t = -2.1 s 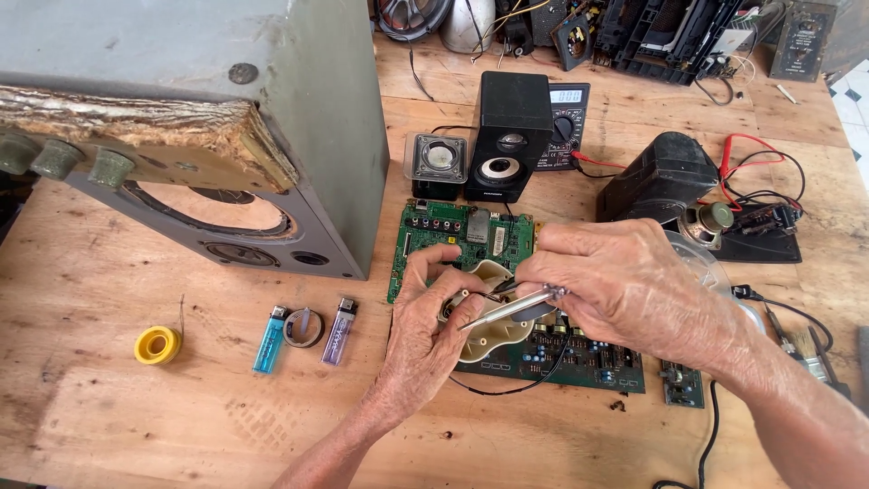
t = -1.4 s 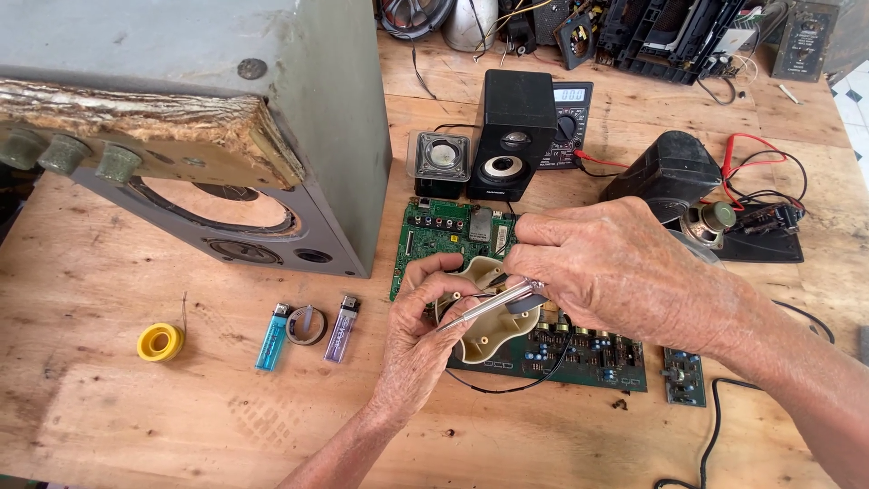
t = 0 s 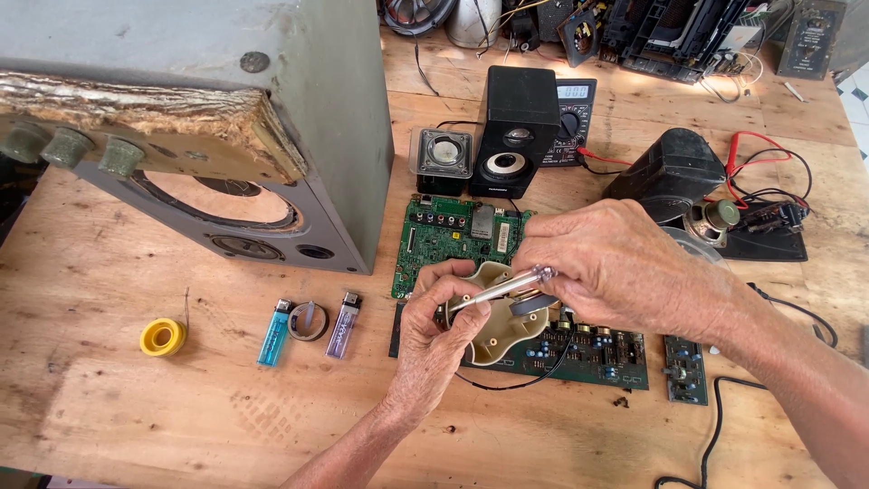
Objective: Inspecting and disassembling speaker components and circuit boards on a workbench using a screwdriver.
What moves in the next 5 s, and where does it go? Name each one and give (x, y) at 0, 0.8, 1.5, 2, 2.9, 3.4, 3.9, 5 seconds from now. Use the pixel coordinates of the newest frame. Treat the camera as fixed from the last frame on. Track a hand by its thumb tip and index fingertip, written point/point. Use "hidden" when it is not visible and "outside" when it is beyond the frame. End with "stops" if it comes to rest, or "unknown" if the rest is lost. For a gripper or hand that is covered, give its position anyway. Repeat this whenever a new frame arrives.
screwdriver with clear handle: (523, 281) (494, 268) (509, 233) (516, 247) (504, 226) (517, 260) (514, 260) (526, 261)
silver and cream plastic speaker housing: (497, 315) (526, 336) (506, 323) (503, 320) (504, 319) (503, 328) (500, 334) (500, 338)
small round speaker driver: (532, 297) (538, 318) (506, 294) (499, 287) (492, 284) (488, 279) (484, 280) (497, 282)
left hand: (485, 303)/(489, 302) (521, 333)/(517, 296) (488, 304)/(490, 283) (483, 298)/(488, 276) (495, 305)/(486, 259) (477, 303)/(484, 265) (467, 303)/(483, 266) (515, 368)/(485, 276)
right hand: (546, 273)/(532, 280) (503, 286)/(543, 280) (493, 280)/(490, 262) (507, 294)/(508, 267) (490, 270)/(497, 242) (497, 302)/(489, 249) (494, 300)/(489, 252) (496, 315)/(500, 248)

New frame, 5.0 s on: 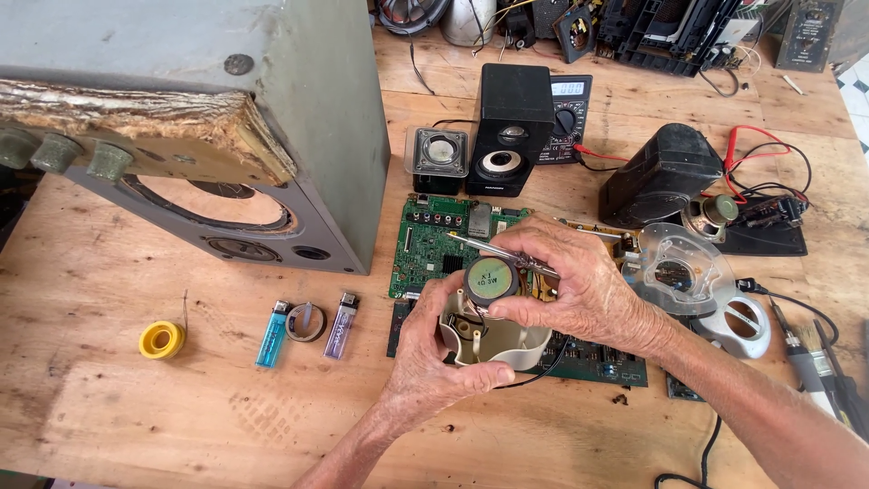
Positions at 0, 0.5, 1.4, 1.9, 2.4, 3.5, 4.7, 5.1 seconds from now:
screwdriver with clear handle: (519, 259) (538, 268) (535, 274) (525, 275) (520, 279) (518, 279) (525, 278) (533, 277)
silver and cream plastic speaker housing: (494, 337) (492, 344) (459, 323) (460, 325) (458, 327) (460, 338) (468, 344) (470, 334)
small round speaker driver: (490, 281) (508, 290) (505, 293) (496, 297) (494, 303) (494, 305) (497, 304) (504, 299)
left hand: (509, 368)/(480, 275) (504, 366)/(474, 292) (478, 350)/(466, 340) (466, 344)/(465, 355) (463, 353)/(468, 363) (461, 358)/(465, 356) (468, 360)/(459, 353) (477, 353)/(472, 351)
right hand: (489, 315)/(492, 247) (505, 326)/(512, 256) (497, 324)/(511, 260) (492, 332)/(498, 262) (492, 337)/(496, 264) (492, 332)/(494, 275) (493, 331)/(497, 271) (499, 328)/(505, 269)

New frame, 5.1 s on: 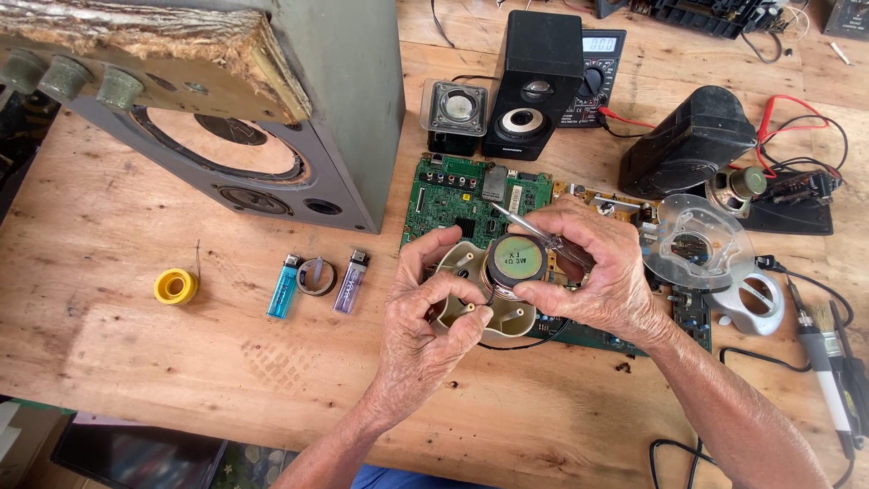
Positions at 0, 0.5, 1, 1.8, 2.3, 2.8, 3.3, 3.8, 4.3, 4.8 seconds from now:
screwdriver with clear handle: (549, 239) (547, 236) (553, 223) (586, 222) (591, 232) (623, 239) (658, 258) (586, 264) (541, 259) (538, 250)
silver and cream plastic speaker housing: (481, 293) (487, 289) (500, 275) (503, 271) (498, 282) (481, 288) (457, 277) (441, 244) (445, 248) (447, 232)
small round speaker driver: (517, 261) (514, 255) (524, 242) (553, 238) (557, 252) (587, 259) (619, 274) (556, 275) (519, 272) (520, 265)
left hand: (486, 313)/(481, 311) (496, 300)/(483, 294) (511, 278)/(500, 276) (531, 299)/(502, 265) (514, 301)/(492, 263) (497, 305)/(474, 267) (474, 294)/(451, 257) (459, 285)/(464, 248) (463, 259)/(470, 258) (478, 240)/(482, 240)
right hand: (510, 289)/(520, 230) (507, 272)/(514, 219) (522, 257)/(527, 212) (553, 258)/(563, 208) (557, 274)/(569, 221) (589, 279)/(604, 229) (629, 292)/(640, 243) (557, 290)/(570, 251) (519, 288)/(525, 247) (521, 278)/(521, 243)

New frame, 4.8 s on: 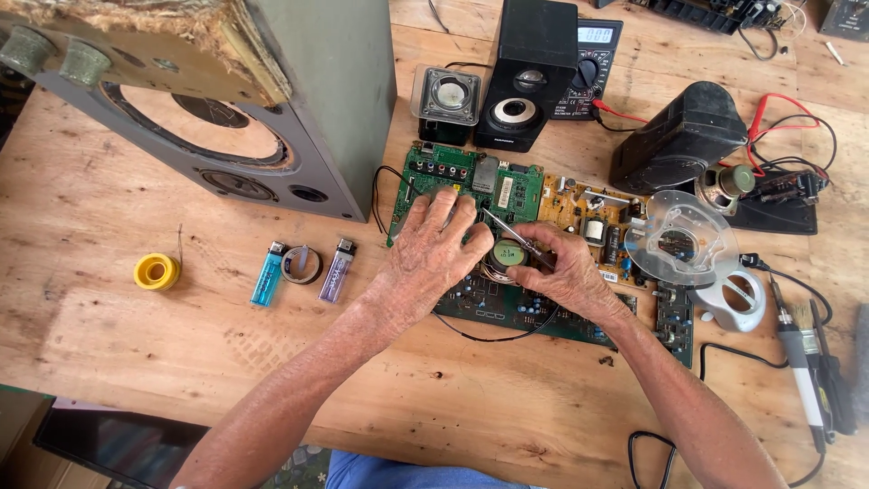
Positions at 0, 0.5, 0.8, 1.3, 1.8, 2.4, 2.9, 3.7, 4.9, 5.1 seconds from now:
screwdriver with clear handle: (525, 243) (524, 236) (526, 235) (586, 226) (626, 219) (606, 208) (619, 222) stops
silver and cream plastic speaker housing: (434, 223) (428, 211) (423, 209) (429, 215) stops
left hand: (465, 232)/(470, 233) (448, 256)/(468, 233) (457, 264)/(464, 237) (489, 261)/(491, 257) (482, 257)/(486, 248) (487, 258)/(490, 256) (490, 261)/(494, 261) (499, 268)/(501, 271) (493, 262)/(499, 266) (492, 263)/(500, 268)
right hand: (508, 271)/(509, 236) (513, 257)/(510, 226) (518, 244)/(513, 224) (594, 235)/(585, 217) (627, 226)/(625, 208) (606, 213)/(608, 199) (523, 266)/(518, 242) (520, 264)/(521, 245) stops

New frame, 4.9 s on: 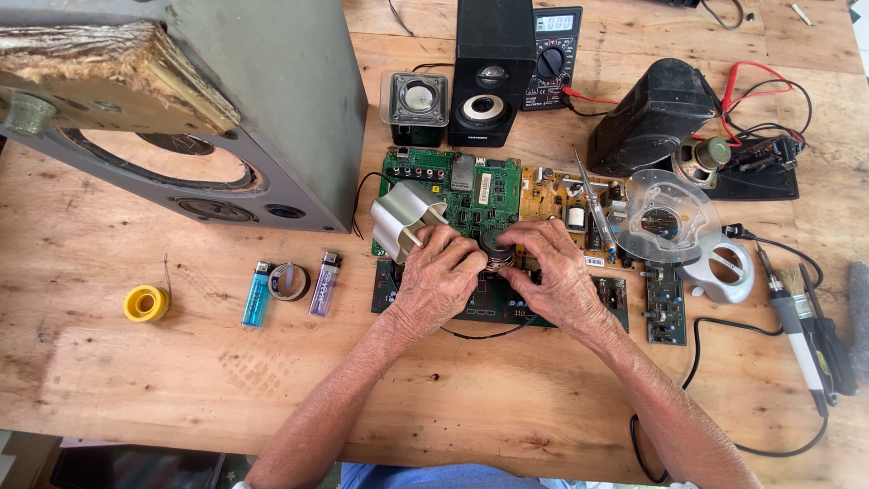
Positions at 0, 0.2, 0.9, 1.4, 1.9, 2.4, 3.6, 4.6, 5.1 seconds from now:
right hand: (499, 265)/(501, 240) (497, 262)/(500, 240) (496, 260)/(499, 242) (496, 261)/(499, 242) (496, 259)/(500, 242) (497, 259)/(502, 244) (488, 252)/(498, 237) (496, 242)/(505, 234) (498, 240)/(508, 233)

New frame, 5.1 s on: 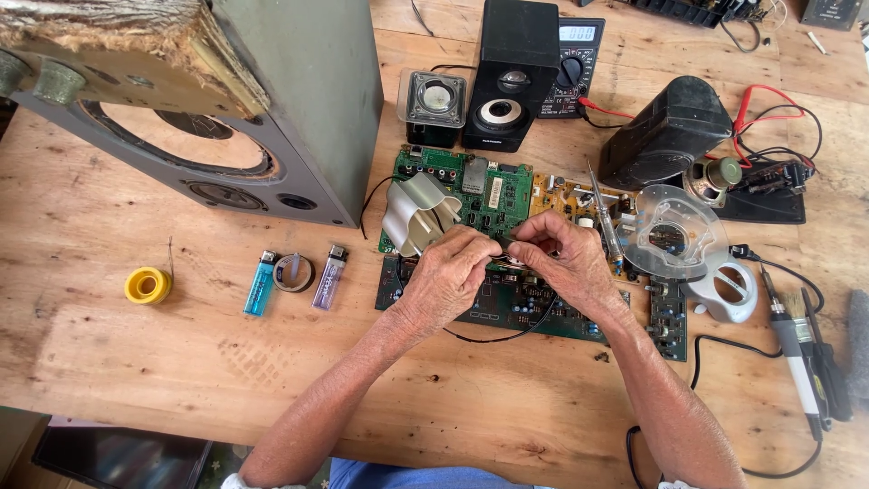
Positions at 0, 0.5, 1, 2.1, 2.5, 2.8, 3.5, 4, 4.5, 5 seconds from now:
small round speaker driver: (517, 254) (517, 260) (513, 264) (521, 274) (524, 268) (525, 268) (516, 261) (509, 263) (505, 260) (497, 256)
left hand: (495, 257)/(501, 254) (491, 256)/(500, 249) (488, 253)/(491, 260) (496, 290)/(496, 297) (495, 295)/(507, 299) (495, 296)/(504, 299) (488, 282)/(489, 284) (491, 281)/(488, 286) (487, 276)/(483, 281) (481, 274)/(476, 278)
right hand: (509, 243)/(518, 237) (515, 257)/(525, 246) (513, 263)/(522, 249) (519, 303)/(545, 273) (524, 295)/(552, 270) (524, 290)/(552, 267) (511, 282)/(539, 262) (501, 279)/(531, 261) (497, 276)/(525, 259) (491, 267)/(513, 255)

